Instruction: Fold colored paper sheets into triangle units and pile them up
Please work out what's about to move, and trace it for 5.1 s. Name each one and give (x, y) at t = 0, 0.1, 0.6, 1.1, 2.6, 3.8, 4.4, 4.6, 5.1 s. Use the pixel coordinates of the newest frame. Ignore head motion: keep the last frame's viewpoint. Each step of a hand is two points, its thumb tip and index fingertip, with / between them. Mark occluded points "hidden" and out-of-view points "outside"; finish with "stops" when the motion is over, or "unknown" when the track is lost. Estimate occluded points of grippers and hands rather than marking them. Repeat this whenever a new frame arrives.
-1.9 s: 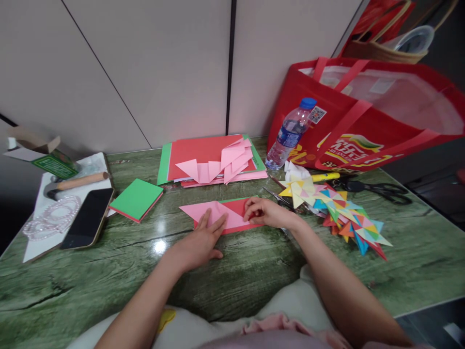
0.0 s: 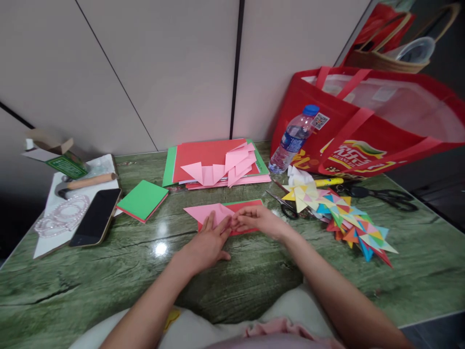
pink folded paper unit: (217, 213) (217, 213) (217, 213) (217, 214) (218, 212) (217, 214) (217, 212) (217, 214) (217, 193)
left hand: (228, 257)/(235, 226) (227, 258)/(235, 226) (227, 259)/(237, 228) (223, 258)/(235, 227) (222, 258)/(235, 227) (223, 258)/(236, 226) (222, 259)/(234, 226) (222, 260)/(231, 219) (204, 205)/(207, 204)
right hand: (236, 218)/(234, 219) (234, 219)/(233, 219) (237, 212)/(234, 208) (236, 213)/(234, 207) (233, 213)/(229, 207) (240, 219)/(227, 210) (238, 217)/(231, 207) (244, 223)/(242, 216) (240, 205)/(242, 207)

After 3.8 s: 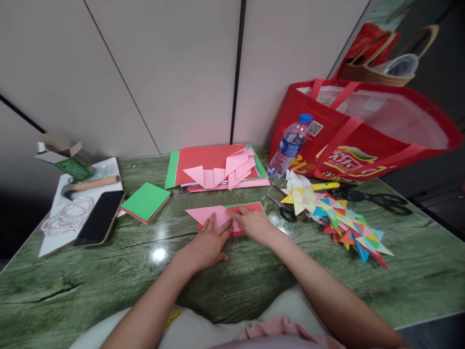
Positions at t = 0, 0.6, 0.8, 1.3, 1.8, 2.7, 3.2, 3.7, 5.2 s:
pink folded paper unit: (218, 215) (218, 214) (219, 215) (219, 195) (234, 168) stops
left hand: (224, 259)/(237, 228) (223, 260)/(235, 228) (222, 261)/(232, 221) (206, 206)/(209, 205) (218, 232)/(214, 221) (218, 243)/(214, 229) (210, 233)/(216, 234) (210, 232)/(214, 233) (216, 229)/(215, 228)
right hand: (241, 221)/(228, 212) (239, 219)/(231, 209) (244, 225)/(243, 218) (241, 207)/(243, 209) (245, 192)/(248, 181) unknown

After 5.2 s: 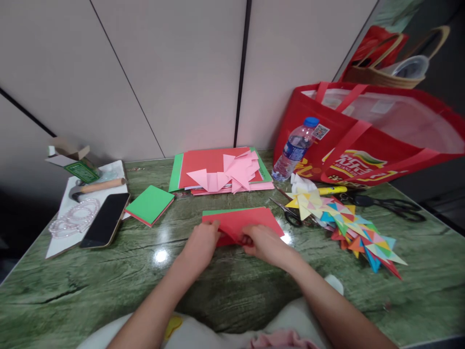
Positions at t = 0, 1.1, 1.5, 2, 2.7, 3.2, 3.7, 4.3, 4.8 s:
red paper sheet: (240, 224) (240, 226) (237, 222) (235, 220) stops
left hand: (220, 233)/(219, 231) (229, 257)/(228, 237) (229, 259)/(227, 236) (226, 257)/(228, 237) (223, 256)/(228, 238) (222, 258)/(229, 239) (225, 260)/(228, 238) (224, 256)/(229, 238) (223, 260)/(229, 239)
right hand: (246, 249)/(240, 246) (230, 233)/(236, 233) (232, 229)/(236, 230) (234, 228)/(235, 232) (234, 229)/(238, 231) stops

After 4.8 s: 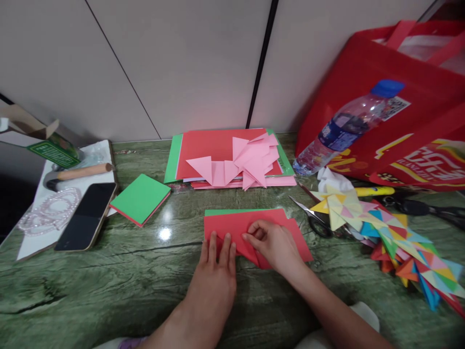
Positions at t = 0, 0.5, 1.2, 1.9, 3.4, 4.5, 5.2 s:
left hand: (228, 275)/(235, 247) (230, 274)/(235, 247) (226, 272)/(235, 247) (229, 277)/(228, 244) (225, 304)/(241, 264) (222, 238)/(220, 237) (214, 231)/(207, 227)
right hand: (244, 234)/(249, 237) (244, 234)/(249, 237) (245, 235)/(247, 237) (246, 240)/(246, 235) (252, 264)/(252, 256) (256, 269)/(252, 256) (255, 270)/(252, 255)

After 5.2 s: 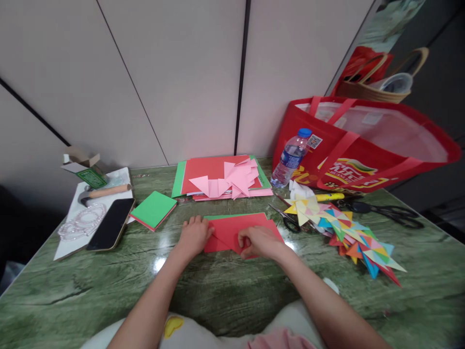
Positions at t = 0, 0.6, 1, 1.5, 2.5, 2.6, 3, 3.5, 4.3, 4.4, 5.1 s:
red paper sheet: (240, 233) (239, 232) (239, 233) (238, 233) (234, 228) (234, 229) (232, 227) (229, 231) stops
left hand: (212, 229)/(207, 229) (217, 236)/(207, 229) (214, 237)/(208, 233) (202, 228)/(206, 229) (225, 223)/(216, 213) (225, 222)/(217, 218) (217, 214)/(211, 214) (199, 211)/(192, 202) (223, 239)/(225, 234) (223, 239)/(226, 235) (218, 237)/(226, 235)
right hand: (245, 259)/(242, 248) (244, 259)/(242, 249) (245, 260)/(242, 249) (245, 260)/(242, 249) (240, 225)/(243, 217) (242, 223)/(242, 213) (244, 221)/(245, 216) (246, 220)/(247, 213) (237, 234)/(233, 229) (238, 236)/(235, 231) (240, 245)/(237, 236)

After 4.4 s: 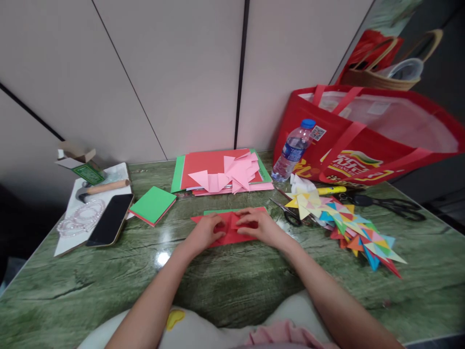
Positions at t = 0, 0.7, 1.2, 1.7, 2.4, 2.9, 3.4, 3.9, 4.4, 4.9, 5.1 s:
left hand: (223, 234)/(226, 230) (218, 232)/(226, 230) (225, 229)/(228, 229) (227, 221)/(232, 210) (224, 229)/(236, 217) (228, 229)/(239, 221) (234, 232)/(238, 224) (233, 230)/(239, 223) (235, 227)/(241, 221) (237, 231)/(242, 222) (238, 234)/(242, 223)
right hand: (238, 230)/(235, 226) (240, 239)/(237, 230) (242, 228)/(238, 230) (241, 227)/(235, 222) (243, 242)/(238, 226) (251, 236)/(249, 230) (249, 229)/(246, 231) stops

